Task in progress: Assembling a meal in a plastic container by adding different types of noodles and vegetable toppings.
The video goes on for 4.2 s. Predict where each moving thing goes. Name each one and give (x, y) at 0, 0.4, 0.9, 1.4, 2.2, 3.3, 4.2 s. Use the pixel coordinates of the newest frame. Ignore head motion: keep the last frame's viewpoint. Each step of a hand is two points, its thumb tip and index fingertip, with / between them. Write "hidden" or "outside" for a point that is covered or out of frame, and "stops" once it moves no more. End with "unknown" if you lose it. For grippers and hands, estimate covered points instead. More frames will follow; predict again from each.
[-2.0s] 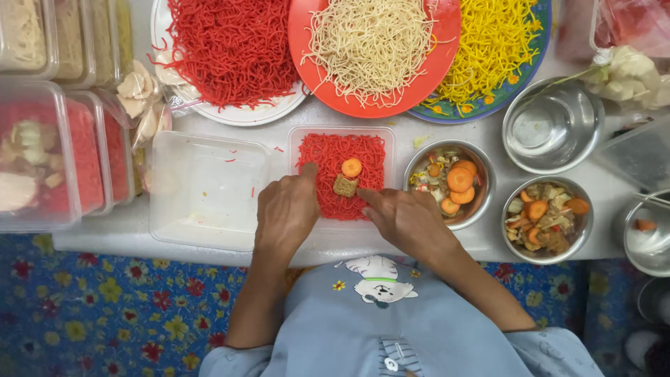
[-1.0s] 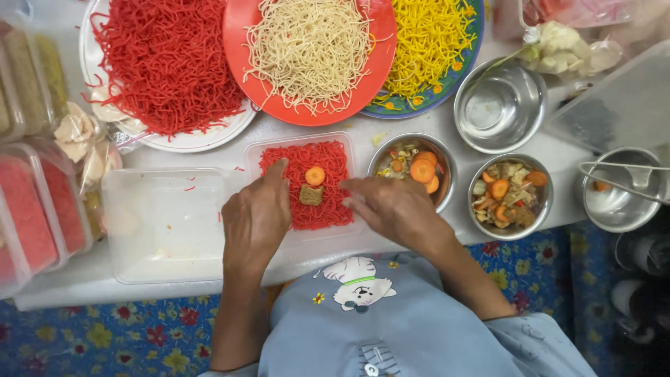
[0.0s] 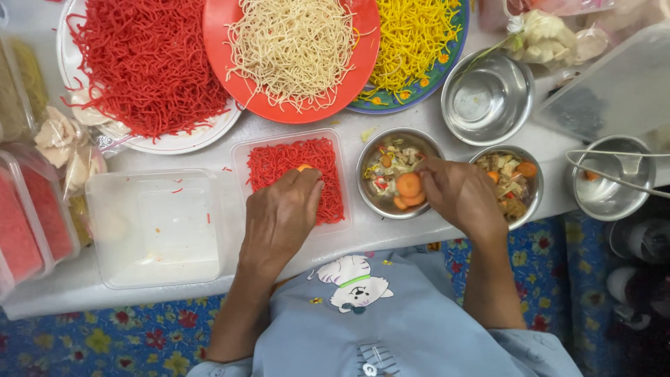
small beige topping piece: hidden hidden hidden hidden (372, 164) (271, 187) (276, 184)
left hand: (322, 185)/(318, 179) (355, 189)/(345, 195) (375, 170)/(376, 170) (403, 159)/(403, 156) (370, 168)/(368, 164) (270, 190)/(271, 181) (274, 199)/(270, 197)
right hand: (425, 176)/(425, 176) (431, 177)/(426, 167) (408, 168)/(411, 162) (423, 173)/(426, 166) (426, 177)/(423, 169) (354, 182)/(350, 170) (290, 183)/(290, 181)

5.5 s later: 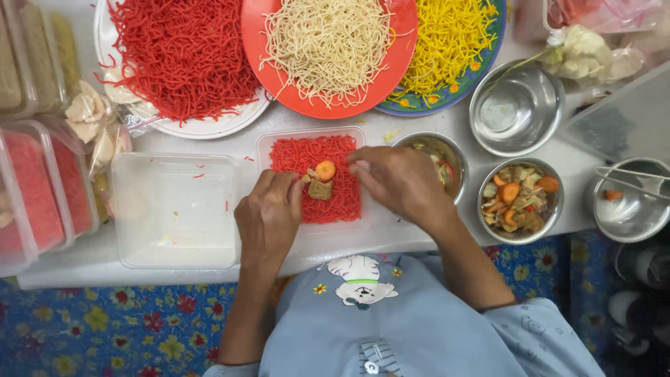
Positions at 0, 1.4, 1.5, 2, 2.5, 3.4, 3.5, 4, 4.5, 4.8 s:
stack of carrot slices: (418, 189) (418, 189) (418, 189) (418, 189) (418, 189) (428, 179) (435, 172) (426, 160) stops
small pale yellow topping piece: hidden (341, 165) (323, 167) (316, 169) hidden hidden hidden (313, 168) stops
left hand: (300, 184)/(297, 183) (340, 171)/(341, 159) (318, 173)/(320, 164) (308, 173)/(309, 169) (315, 171)/(315, 169) (351, 184)/(349, 176) (351, 184)/(349, 177) (364, 188)/(361, 178) (406, 185)/(405, 191) (406, 186)/(404, 190)
right hand: (358, 169)/(350, 161) (350, 173)/(349, 163) (332, 173)/(327, 164) (375, 172)/(372, 158) (440, 190)/(450, 177) (427, 186)/(437, 174) (435, 175)/(445, 165) (433, 192)/(433, 184) (423, 187)/(425, 177) (423, 189)/(425, 176)

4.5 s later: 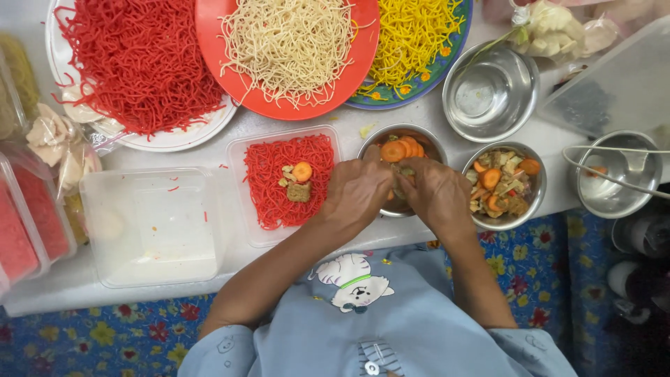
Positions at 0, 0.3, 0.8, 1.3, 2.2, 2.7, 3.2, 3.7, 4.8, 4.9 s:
small brown topping piece: hidden hidden (406, 182) (313, 174) (288, 162) stops
left hand: (380, 178)/(379, 185) (380, 179)/(379, 184) (328, 185)/(328, 179) (266, 185)/(268, 188) (263, 183)/(265, 181) (264, 177)/(264, 180) (264, 178)/(265, 179) (275, 177)/(272, 174) (403, 185)/(402, 184) (415, 178)/(409, 176)
right hand: (398, 179)/(400, 168) (398, 181)/(400, 168) (396, 193)/(402, 180) (308, 189)/(308, 172) (282, 166)/(277, 158) (285, 168)/(286, 159) (287, 166)/(282, 160) (311, 161)/(306, 149) (423, 185)/(421, 177) (424, 185)/(421, 175)

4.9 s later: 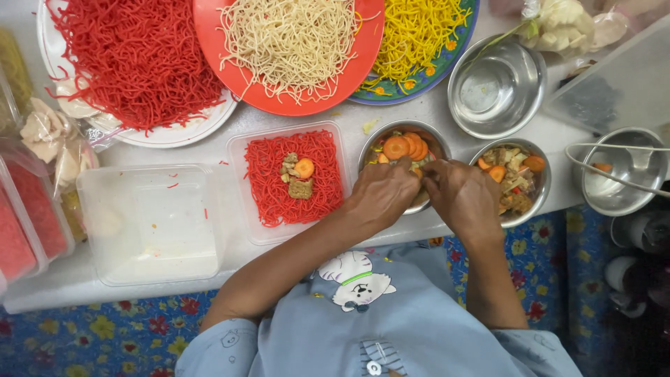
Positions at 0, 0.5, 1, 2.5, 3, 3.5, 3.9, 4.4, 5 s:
left hand: (419, 176)/(412, 173) (391, 188)/(393, 185) (387, 182)/(388, 182) (258, 194)/(259, 185) (274, 201)/(274, 196) (272, 199)/(272, 201) (273, 198)/(274, 199) (277, 196)/(274, 193) (303, 195)/(298, 185)
right hand: (427, 183)/(424, 172) (425, 179)/(426, 167) (425, 178)/(424, 165) (313, 183)/(312, 181) (312, 184)/(313, 180) (311, 185)/(310, 181) (311, 182)/(315, 181) (314, 183)/(314, 180) (399, 185)/(396, 179)

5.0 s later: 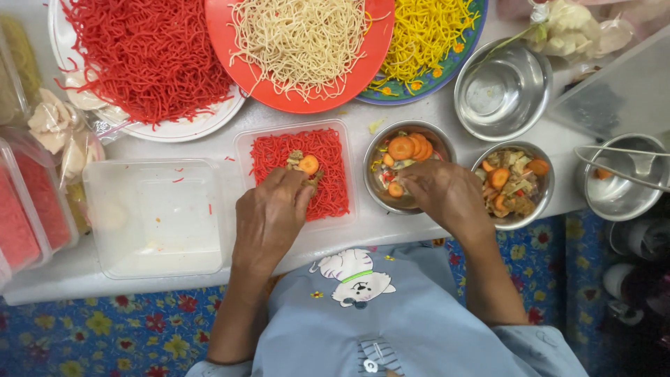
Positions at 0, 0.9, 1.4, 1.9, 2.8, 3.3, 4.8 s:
left hand: (310, 192)/(305, 182) (393, 190)/(393, 191) (405, 173)/(406, 177) (380, 175)/(385, 173) (424, 171)/(420, 171) (419, 170)/(417, 176) (349, 160)/(349, 152)
right hand: (405, 184)/(402, 179) (429, 186)/(427, 177) (434, 180)/(434, 171) (413, 176)/(426, 169) (434, 183)/(433, 161) (432, 179)/(433, 179) (394, 165)/(391, 147)

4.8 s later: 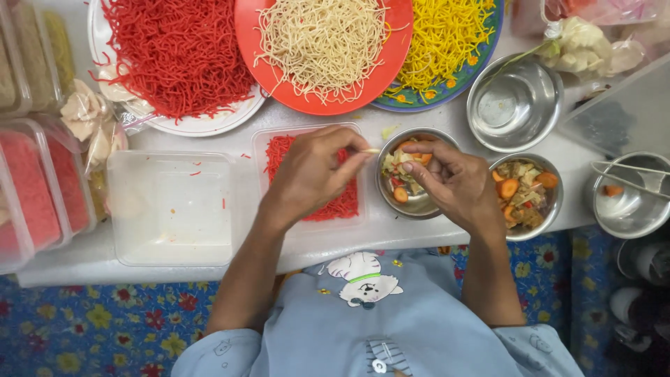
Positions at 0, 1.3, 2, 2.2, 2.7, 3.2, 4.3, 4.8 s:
small pale cabbage piece: (367, 152) hidden (331, 161) (330, 161) (329, 160) hidden hidden hidden
pale green cabbage leaf: hidden (416, 169) (416, 161) (421, 161) (418, 169) (367, 161) (315, 156) (321, 157)
left hand: (366, 158)/(367, 151) (330, 173)/(328, 169) (322, 170)/(319, 165) (349, 166)/(348, 162) (401, 177)/(406, 153) (347, 155)/(348, 149) (291, 152)/(297, 152) (296, 159)/(308, 153)
right hand: (408, 167)/(406, 150) (427, 178)/(431, 163) (430, 169)/(431, 165) (437, 169)/(438, 163) (438, 176)/(435, 170) (383, 169)/(380, 155) (360, 170)/(355, 161) (370, 170)/(367, 161)

